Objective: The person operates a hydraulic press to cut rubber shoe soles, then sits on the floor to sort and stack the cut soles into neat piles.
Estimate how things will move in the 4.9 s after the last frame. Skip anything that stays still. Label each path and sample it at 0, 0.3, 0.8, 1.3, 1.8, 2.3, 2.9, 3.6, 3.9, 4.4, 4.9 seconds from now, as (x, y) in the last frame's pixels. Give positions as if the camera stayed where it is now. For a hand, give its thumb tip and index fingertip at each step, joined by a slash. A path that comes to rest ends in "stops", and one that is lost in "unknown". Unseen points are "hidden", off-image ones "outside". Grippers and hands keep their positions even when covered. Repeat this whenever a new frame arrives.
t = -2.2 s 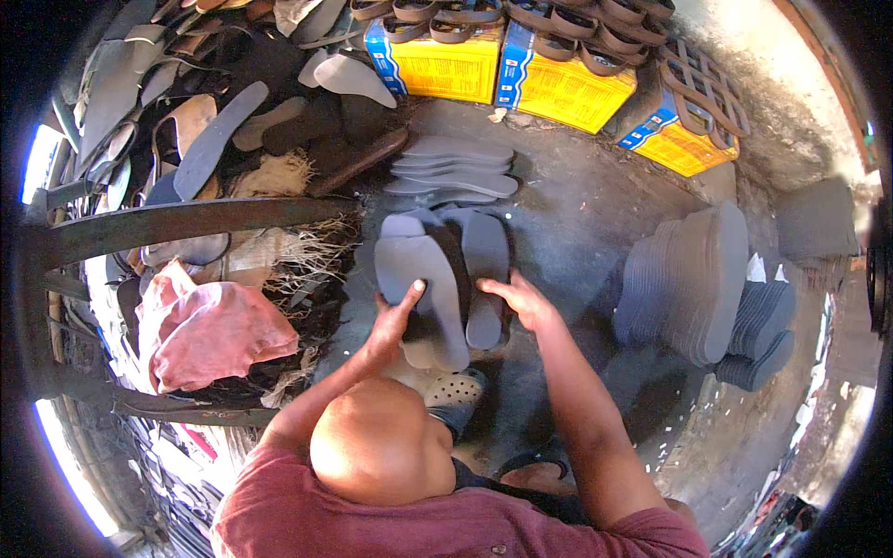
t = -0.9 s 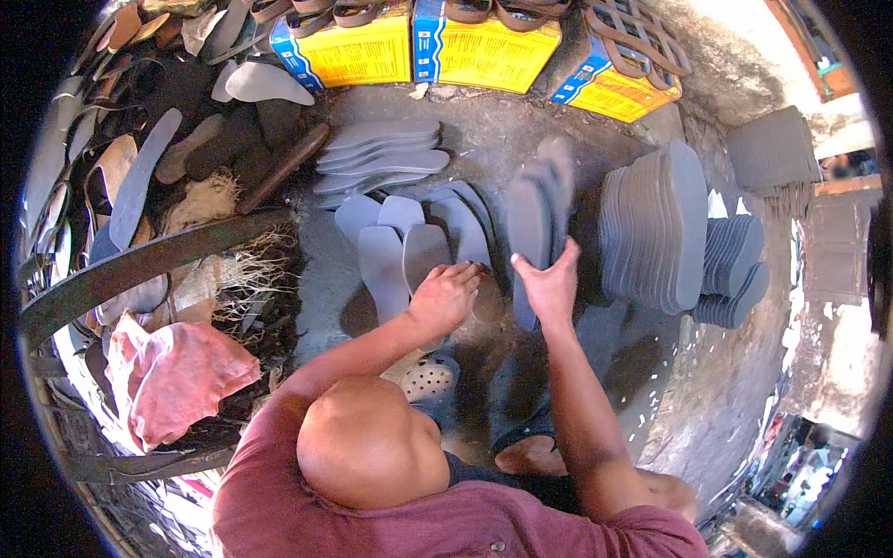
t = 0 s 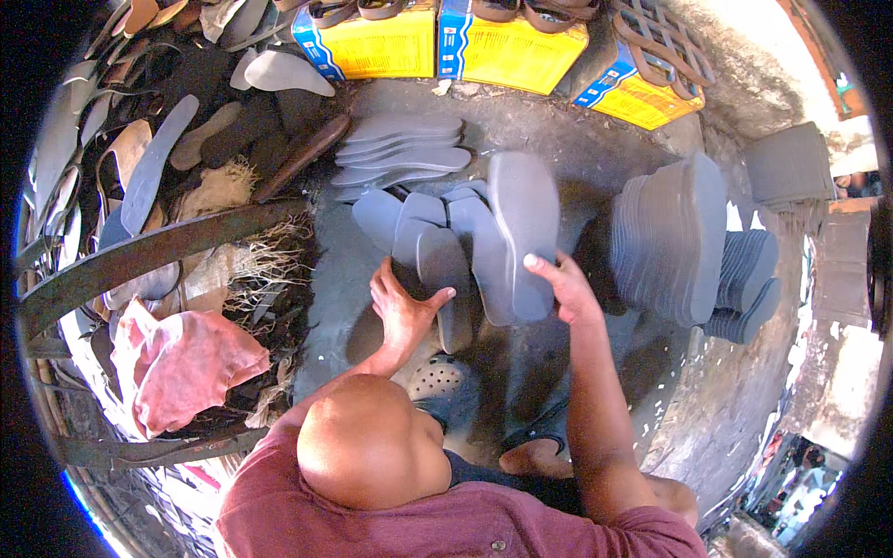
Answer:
stack of grey rubber soles: (518, 240) (500, 247) (497, 245) (484, 257) (524, 265) (537, 271) (540, 261) (549, 264) (537, 275) (530, 266) (581, 258)
bunch of grey rubber soles: (428, 262) (431, 266) (406, 250) (415, 232) (443, 269) (425, 232) (489, 242) hidden hidden hidden hidden
left hand: (446, 294)/(383, 259) (449, 294)/(393, 257) (409, 255)/(364, 253) (441, 249)/(402, 248) (434, 320)/(444, 278) (436, 282)/(421, 230) (499, 288)/(466, 243) (495, 305)/(469, 224) (481, 295)/(471, 235) (487, 276)/(466, 242) (572, 302)/(564, 263)
right hand: (523, 260)/(532, 247) (501, 266)/(536, 243) (515, 238)/(536, 224) (492, 258)/(498, 246) (511, 274)/(561, 255) (508, 285)/(579, 267) (520, 276)/(588, 265) (529, 314)/(592, 281) (519, 323)/(563, 284) (551, 276)/(545, 274) (524, 317)/(542, 305)

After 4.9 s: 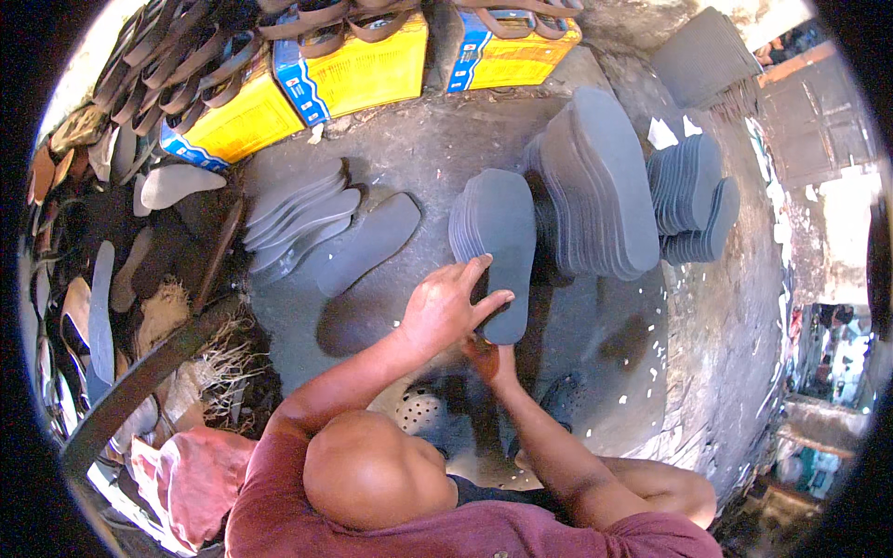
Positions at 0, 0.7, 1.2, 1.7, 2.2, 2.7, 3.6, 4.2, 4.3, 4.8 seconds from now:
stack of grey rubber soles: (495, 251) (497, 214) (497, 214) (497, 214) (497, 214) (497, 214) (497, 214) (507, 192) (507, 190) (400, 225)
small pile of grey rubber soles: (299, 218) (299, 218) (307, 206) (380, 307) (400, 268) (391, 275) (372, 315) hidden hidden hidden
single grey rubber sole: (368, 244) (343, 202) (436, 263) (415, 276) hidden hidden hidden hidden hidden hidden
brown shoe sole: (219, 252) (219, 252) (219, 252) (219, 252) (230, 228) hidden hidden hidden hidden hidden
left hand: (505, 297)/(483, 262) (364, 264)/(321, 223) (313, 267)/(304, 183) (377, 316)/(396, 306) (222, 260)/(217, 251) unknown
right hand: (477, 321)/(492, 302) (452, 315)/(484, 300) (436, 288)/(449, 271) (422, 299)/(429, 273) (407, 316)/(437, 258) (410, 322)/(430, 264) (397, 353)/(419, 298) (551, 207)/(512, 213) (534, 221)/(505, 219) (451, 223)/(471, 225)

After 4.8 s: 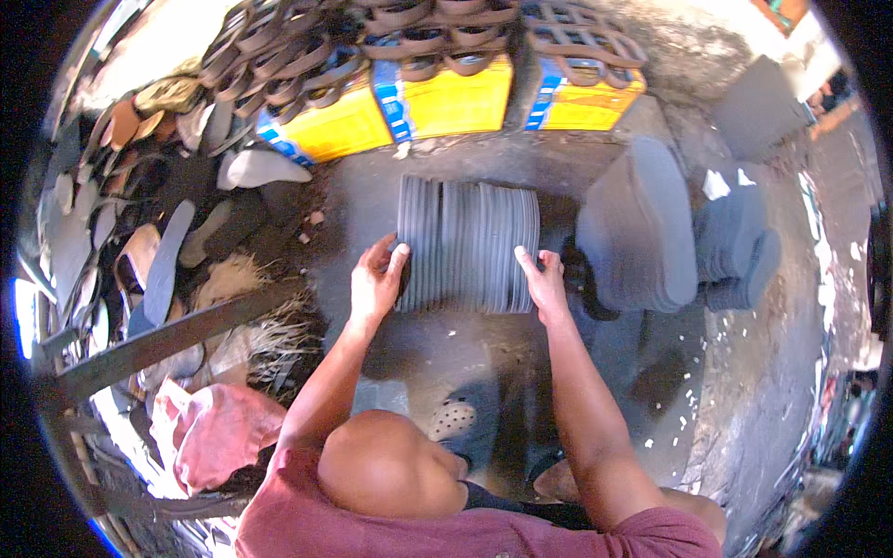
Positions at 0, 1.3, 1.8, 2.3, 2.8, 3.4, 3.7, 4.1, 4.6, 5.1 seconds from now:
stack of grey rubber soles: (467, 246) (460, 256) (457, 275) (457, 269) (457, 272) (462, 262) (456, 258) (449, 259) (455, 216) (463, 212)
left hand: (412, 255)/(395, 243) (414, 298)/(383, 261) (418, 294)/(380, 274) (467, 326)/(402, 273) (430, 305)/(380, 265) (419, 295)/(382, 261) (415, 283)/(378, 263) (399, 274)/(378, 259) (472, 219)/(460, 189) (511, 205)/(498, 168)
right hand: (513, 249)/(530, 255) (506, 297)/(535, 259) (497, 286)/(528, 273) (477, 311)/(536, 270) (493, 286)/(513, 267) (508, 301)/(529, 259) (503, 269)/(533, 253) (493, 268)/(518, 256) (495, 251)/(498, 266) (660, 354)/(654, 340)

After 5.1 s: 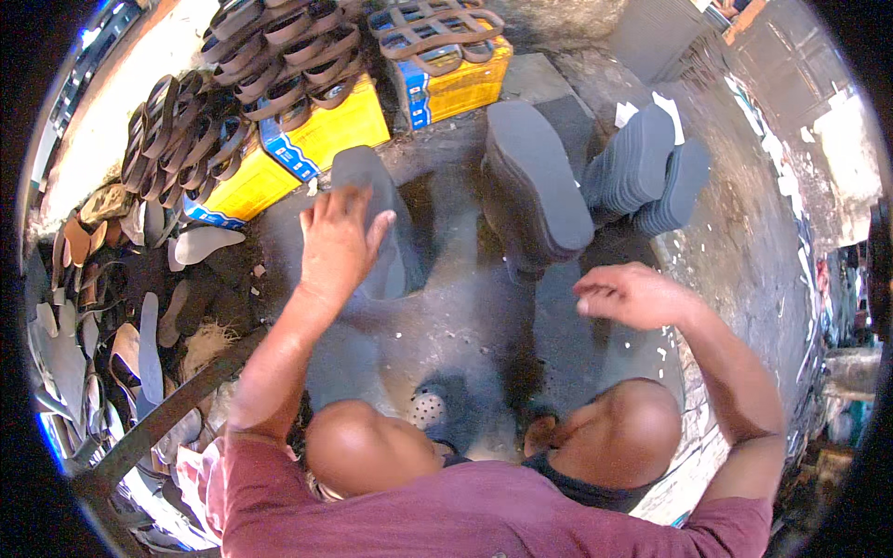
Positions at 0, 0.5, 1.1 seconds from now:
tall stack of grey rubber soles: (536, 186) (479, 200) (515, 277)
left hand: (396, 213)/(377, 184) (521, 208)/(501, 176) (455, 282)/(432, 277)
right hand: (586, 308)/(584, 294) (526, 219)/(519, 238) (574, 277)/(586, 266)

